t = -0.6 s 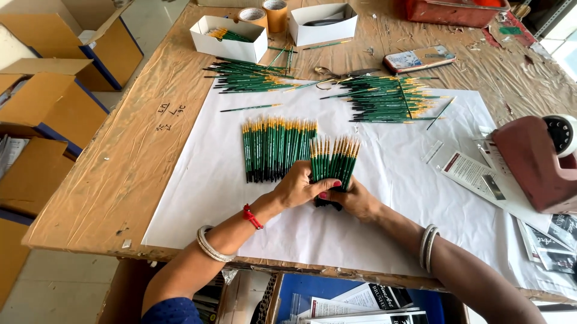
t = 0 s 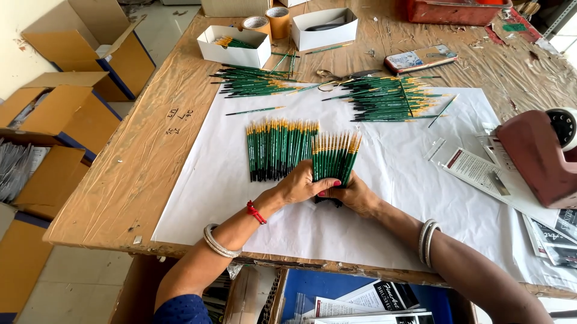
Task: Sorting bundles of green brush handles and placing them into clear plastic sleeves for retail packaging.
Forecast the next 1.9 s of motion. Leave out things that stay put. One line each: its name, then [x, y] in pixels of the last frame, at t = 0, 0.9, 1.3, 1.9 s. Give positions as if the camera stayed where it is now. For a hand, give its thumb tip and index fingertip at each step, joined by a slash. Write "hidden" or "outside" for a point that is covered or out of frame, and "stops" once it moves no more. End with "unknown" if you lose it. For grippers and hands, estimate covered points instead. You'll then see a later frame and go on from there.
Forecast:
single green paintbrush: hidden hidden [261, 113] [295, 146]
left hand: [337, 183]/[339, 179] [323, 156]/[320, 155] [261, 116]/[270, 117] [308, 140]/[313, 143]

